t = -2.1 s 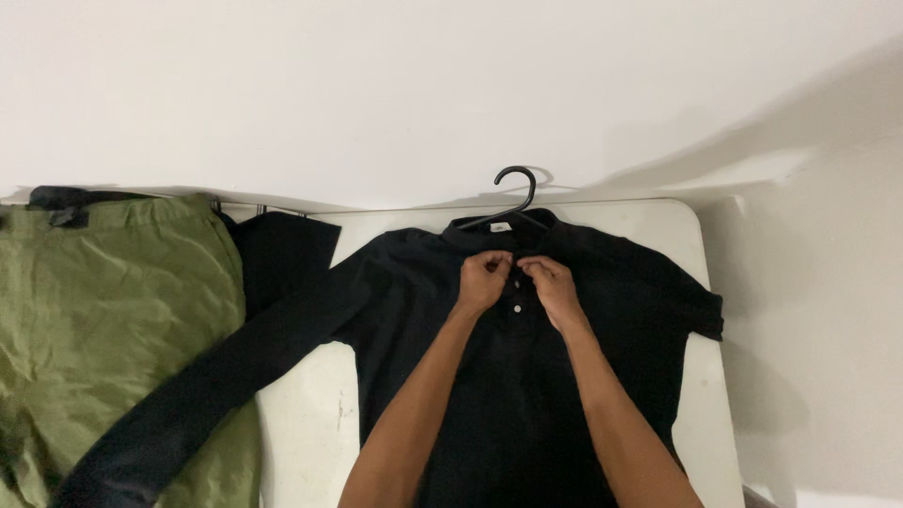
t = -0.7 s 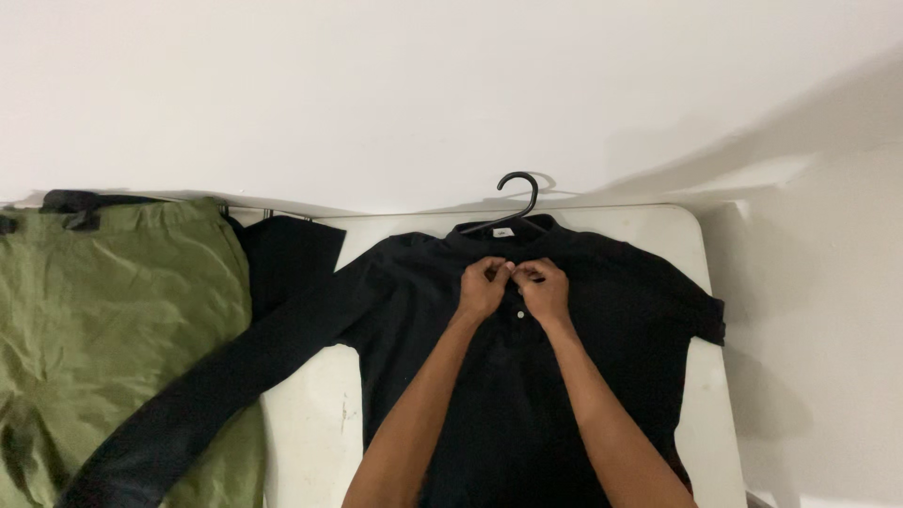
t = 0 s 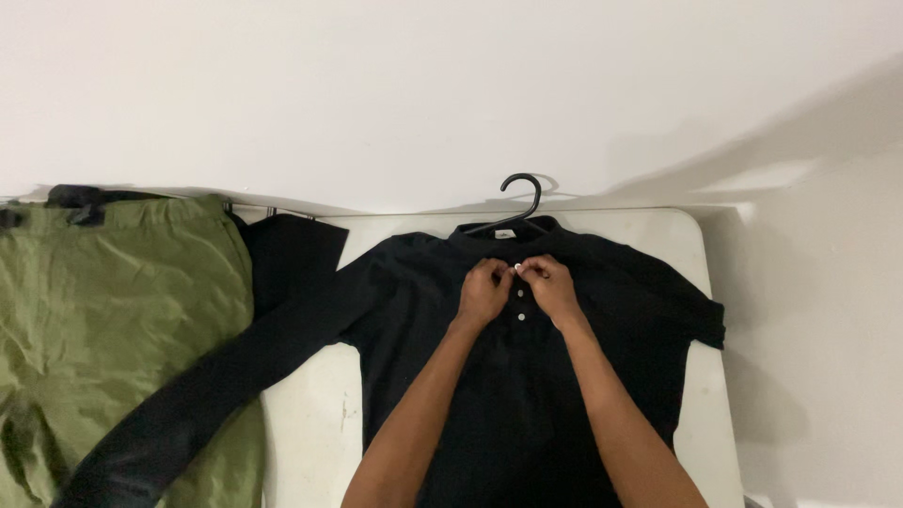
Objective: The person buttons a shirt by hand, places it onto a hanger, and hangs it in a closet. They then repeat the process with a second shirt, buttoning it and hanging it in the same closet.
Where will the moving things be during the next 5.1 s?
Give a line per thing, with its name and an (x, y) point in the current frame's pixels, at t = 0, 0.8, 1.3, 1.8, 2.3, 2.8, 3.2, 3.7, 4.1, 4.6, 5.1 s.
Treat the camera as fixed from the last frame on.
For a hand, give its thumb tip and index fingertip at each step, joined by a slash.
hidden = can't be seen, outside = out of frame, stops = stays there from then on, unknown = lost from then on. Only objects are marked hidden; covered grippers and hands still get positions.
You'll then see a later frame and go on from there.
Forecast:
black long-sleeved buttoned shirt: (522, 378) (522, 375) (525, 379) (534, 394) (534, 439) (530, 470) (538, 493) (542, 489) (538, 496) outside outside
black plastic hanger: (522, 216) (519, 221) (538, 212) (533, 205) (554, 243) (594, 238) (584, 259) (603, 255) (592, 255) (592, 282) (681, 325)
left hand: (512, 270)/(507, 268) (452, 252)/(448, 245) (474, 234)/(467, 226) (476, 241)/(465, 233) (475, 283)/(471, 270) (464, 303)/(464, 282) (497, 314)/(495, 292) (485, 321)/(478, 295) (475, 331)/(470, 313) (462, 342)/(462, 311) (507, 390)/(484, 355)
right hand: (523, 269)/(521, 266) (565, 238)/(558, 232) (567, 239)/(564, 229) (601, 225)/(603, 211) (574, 279)/(565, 258) (586, 277)/(585, 267) (584, 299)/(570, 273) (598, 295)/(588, 269) (660, 328)/(635, 276) (683, 369)/(694, 349) (726, 431)/(760, 405)

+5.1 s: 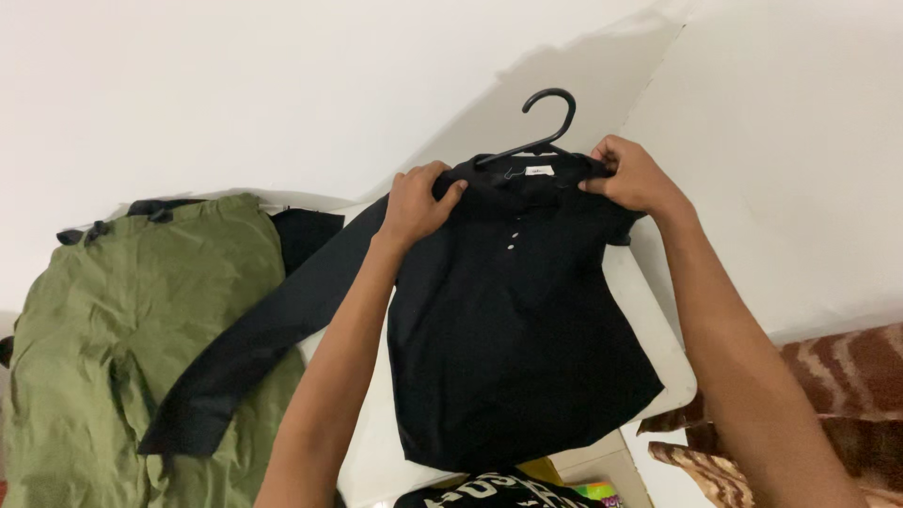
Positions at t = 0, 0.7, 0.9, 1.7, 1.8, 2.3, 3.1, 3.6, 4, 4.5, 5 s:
black long-sleeved buttoned shirt: (511, 308) (511, 314) (521, 317) (595, 339) (620, 358) outside outside outside outside outside outside
black plastic hanger: (545, 143) (552, 145) (605, 142) (758, 204) (807, 233) outside outside outside outside outside outside
left hand: (463, 185)/(449, 179) (470, 190)/(447, 183) (443, 189)/(435, 178) (584, 207)/(585, 189) (618, 224)/(619, 210) (830, 367)/(830, 356) (829, 458)/(827, 432) outside outside outside outside
right hand: (584, 189)/(593, 168) (598, 183)/(595, 170) (641, 187)/(642, 172) (788, 272)/(799, 256) (836, 307)/(848, 291) outside outside outside outside outside outside

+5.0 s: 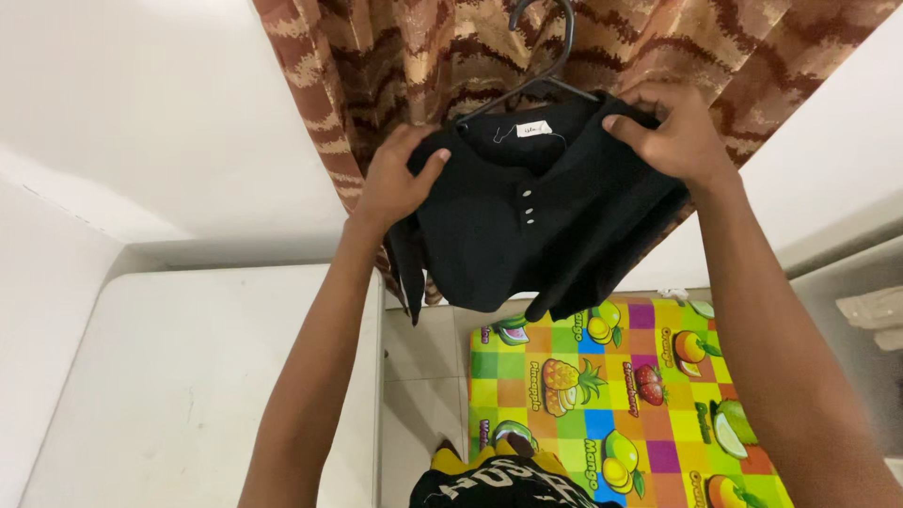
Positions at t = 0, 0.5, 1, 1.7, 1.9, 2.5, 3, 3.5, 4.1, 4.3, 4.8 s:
black long-sleeved buttoned shirt: (528, 214) (580, 254) (706, 308) (889, 390) outside outside outside outside outside outside outside
black plastic hanger: (545, 76) (647, 152) (811, 234) outside outside outside outside outside outside outside outside
left hand: (438, 151)/(428, 130) (543, 171)/(528, 164) (707, 218)/(692, 210) outside outside outside outside outside outside outside outside
right hand: (611, 125)/(622, 114) (683, 205)/(697, 183) (846, 295)/(841, 280) outside outside outside outside outside outside outside outside

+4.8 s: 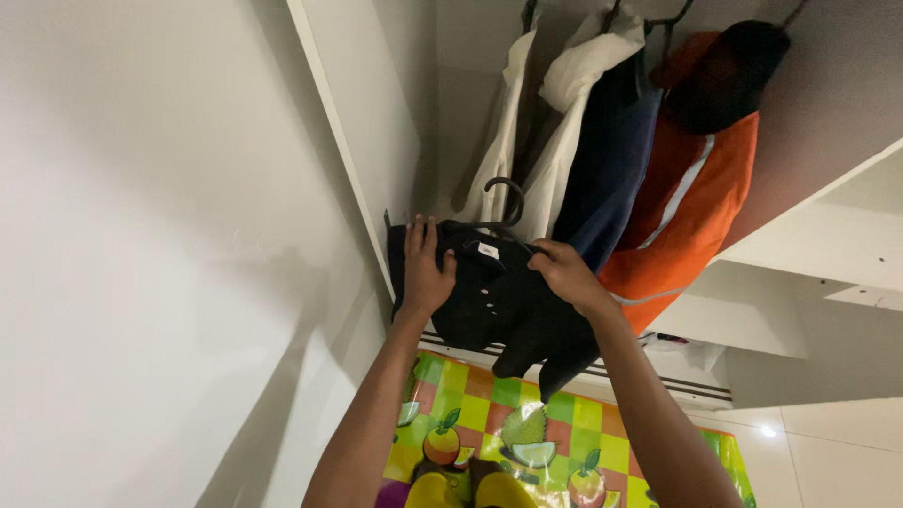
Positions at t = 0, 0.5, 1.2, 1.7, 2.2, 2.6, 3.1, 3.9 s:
black long-sleeved buttoned shirt: (501, 299) (472, 294) (423, 159) (442, 160) (453, 173) (450, 169) (447, 152) (443, 177)
black plastic hanger: (502, 224) (467, 172) outside outside outside outside outside outside
left hand: (450, 251)/(433, 217) (449, 243)/(448, 222) (444, 150)/(429, 130) (455, 138)/(450, 124) (464, 140)/(461, 127) (460, 144)/(455, 132) (455, 208)/(449, 200) (426, 347)/(425, 345)
right hand: (533, 262)/(523, 256) (480, 232)/(466, 215) (441, 58)/(432, 32) (459, 37)/(467, 13) (463, 54)/(476, 24) (455, 67)/(471, 41) (440, 174)/(452, 166) (438, 325)/(438, 330)

